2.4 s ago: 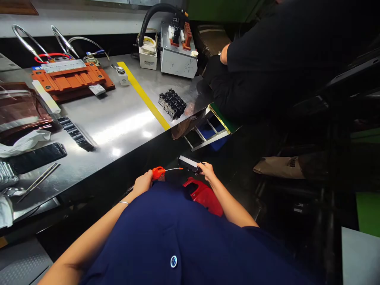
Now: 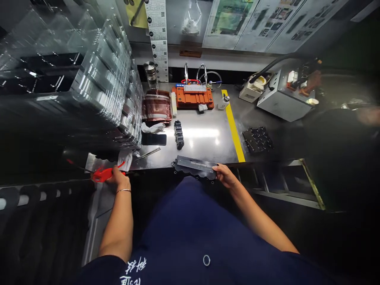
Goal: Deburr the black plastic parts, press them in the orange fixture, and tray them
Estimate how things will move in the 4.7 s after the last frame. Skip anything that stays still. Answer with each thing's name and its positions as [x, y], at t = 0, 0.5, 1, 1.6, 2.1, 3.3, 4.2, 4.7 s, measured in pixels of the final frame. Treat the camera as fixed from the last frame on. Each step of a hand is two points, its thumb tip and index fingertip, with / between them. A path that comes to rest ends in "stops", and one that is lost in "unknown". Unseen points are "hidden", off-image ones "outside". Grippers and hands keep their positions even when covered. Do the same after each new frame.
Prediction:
red air blow gun: [143, 177] [113, 175] stops
long black plastic part: [195, 167] [200, 146] [183, 123] [83, 32] [94, 38] stops
grey sanding pad: [202, 108] [202, 108] [202, 108] [202, 108] [203, 108] [197, 118] [203, 109] [204, 113]
right hand: [213, 168]/[213, 169] [223, 137]/[219, 139] [223, 114]/[214, 117] [201, 124]/[199, 127] [201, 107]/[206, 103] [202, 114]/[195, 116] [207, 110]/[202, 110] [208, 112]/[199, 114]

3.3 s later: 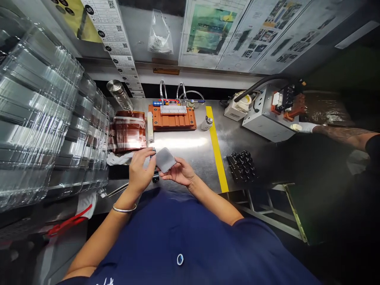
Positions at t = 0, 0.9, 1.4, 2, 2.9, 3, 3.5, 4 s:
grey sanding pad: [166, 160] [169, 155] [171, 161] [185, 135] [185, 130] stops
amber film strip: hidden hidden hidden hidden hidden hidden [129, 138] [157, 161]
left hand: [155, 157]/[156, 153] [175, 173]/[179, 172] [164, 153]/[165, 156] [167, 177]/[167, 178] [129, 153]/[131, 147] [124, 157]/[125, 153] [113, 161]/[117, 161] [144, 169]/[146, 169]
right hand: [171, 157]/[160, 164] [174, 157]/[168, 158] [176, 158]/[165, 162] [183, 138]/[187, 134] [133, 146]/[131, 142] [135, 144]/[133, 143] [128, 147]/[129, 146] [145, 175]/[145, 170]

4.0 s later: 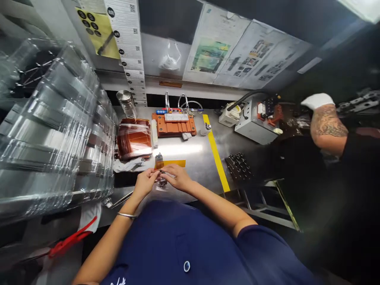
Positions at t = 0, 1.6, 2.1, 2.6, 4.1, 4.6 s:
amber film strip: [170, 165] [310, 283] [296, 270] [292, 252] [199, 140] [186, 123]
right hand: [161, 178]/[159, 173] outside [305, 275]/[293, 274] [298, 256]/[288, 252] [204, 140]/[203, 142] [197, 121]/[196, 123]

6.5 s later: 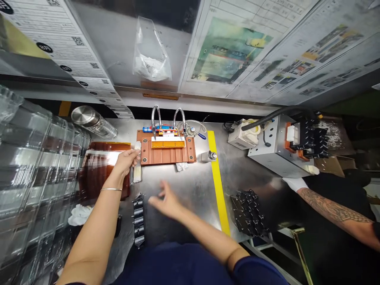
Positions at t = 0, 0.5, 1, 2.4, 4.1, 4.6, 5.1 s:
long black plastic part: [138, 220] [154, 195] [167, 159] [169, 183] hidden hidden hidden
left hand: [144, 151]/[140, 154] [130, 171]/[129, 172] [165, 161]/[168, 158] unknown
right hand: [152, 199]/[160, 181] [158, 200]/[157, 197] [177, 163]/[172, 155] [187, 186]/[188, 171] [197, 228]/[193, 222] [165, 249]/[164, 244] outside

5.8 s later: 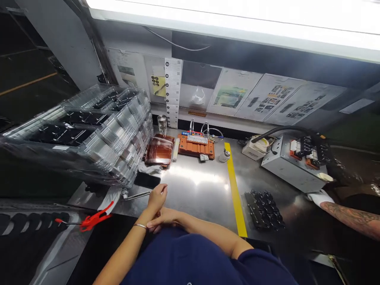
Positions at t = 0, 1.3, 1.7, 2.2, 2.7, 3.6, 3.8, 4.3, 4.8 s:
grey sanding pad: [204, 158] [204, 158] [203, 159] [176, 205] [171, 207] [175, 212] [174, 214] [174, 213] [176, 209]
left hand: [167, 190]/[168, 188] [166, 234]/[166, 233] [166, 241]/[166, 240] [175, 209]/[174, 205] [166, 214]/[165, 207] [167, 215]/[168, 214] [166, 216]/[167, 222] [166, 218]/[168, 219] [166, 218]/[167, 211]

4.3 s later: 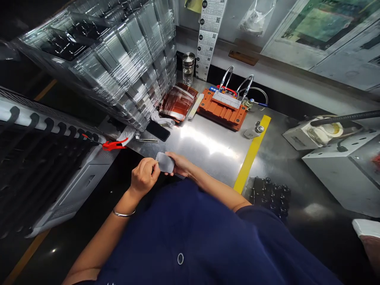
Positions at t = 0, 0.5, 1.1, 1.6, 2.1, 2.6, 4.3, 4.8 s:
grey sanding pad: [165, 162] [168, 160] [167, 161] [174, 151] [227, 126] stops
left hand: [156, 164]/[158, 165] [155, 163]/[157, 158] [164, 169]/[160, 158] [167, 166]/[164, 157] [168, 171]/[166, 164] [168, 171]/[170, 167] [173, 156]/[165, 160] unknown
right hand: [164, 153]/[157, 158] [167, 146]/[159, 159] [171, 144]/[162, 156] [179, 150]/[178, 150] [224, 131]/[225, 126] unknown

